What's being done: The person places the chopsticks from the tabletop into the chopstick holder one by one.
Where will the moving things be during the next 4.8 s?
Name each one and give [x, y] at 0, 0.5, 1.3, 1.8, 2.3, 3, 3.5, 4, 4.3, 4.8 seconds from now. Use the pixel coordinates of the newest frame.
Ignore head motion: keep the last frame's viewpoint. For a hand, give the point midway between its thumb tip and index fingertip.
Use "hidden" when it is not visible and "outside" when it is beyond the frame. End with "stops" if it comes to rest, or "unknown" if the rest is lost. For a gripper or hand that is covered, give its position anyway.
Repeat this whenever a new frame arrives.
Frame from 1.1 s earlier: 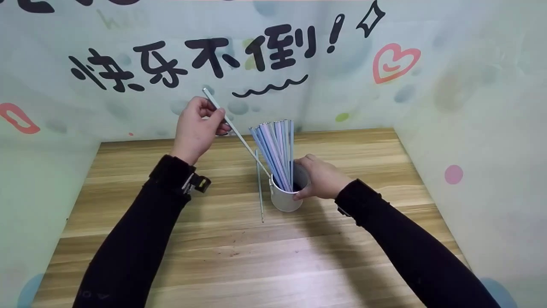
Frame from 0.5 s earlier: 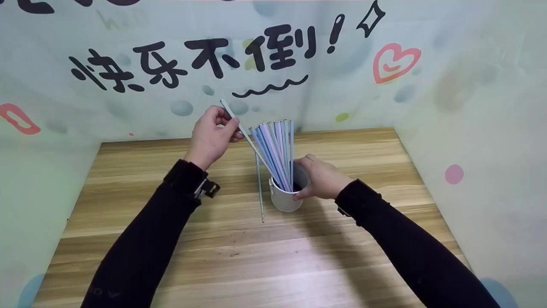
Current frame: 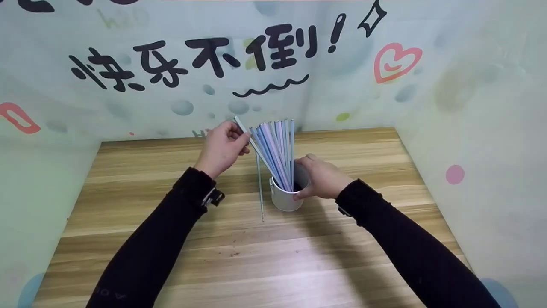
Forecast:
pale green chopstick: [261, 155] [266, 161] stops
light blue chopstick: [260, 187] [260, 187] [260, 187] [260, 187] [260, 187] [260, 187] [261, 186] [257, 187] [248, 187] [241, 187]
left hand: [246, 129] [254, 141] [257, 151] [247, 156] [246, 159] [252, 161] [262, 146] [252, 158] [246, 159] [237, 159]

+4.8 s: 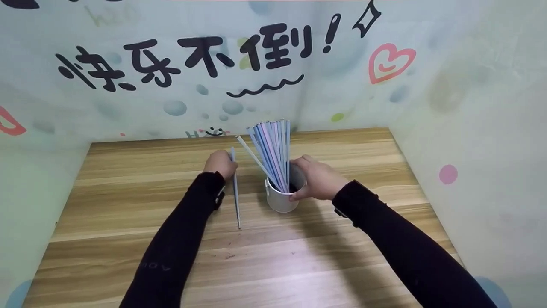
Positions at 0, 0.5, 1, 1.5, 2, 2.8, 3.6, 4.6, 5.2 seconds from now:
light blue chopstick: [236, 188] [216, 176] [204, 162] [210, 150] [223, 140] [241, 142] [253, 160] [259, 163] [260, 164]
left hand: [231, 160] [206, 144] [192, 131] [195, 118] [207, 110] [224, 114] [238, 140] [250, 149] [243, 151]

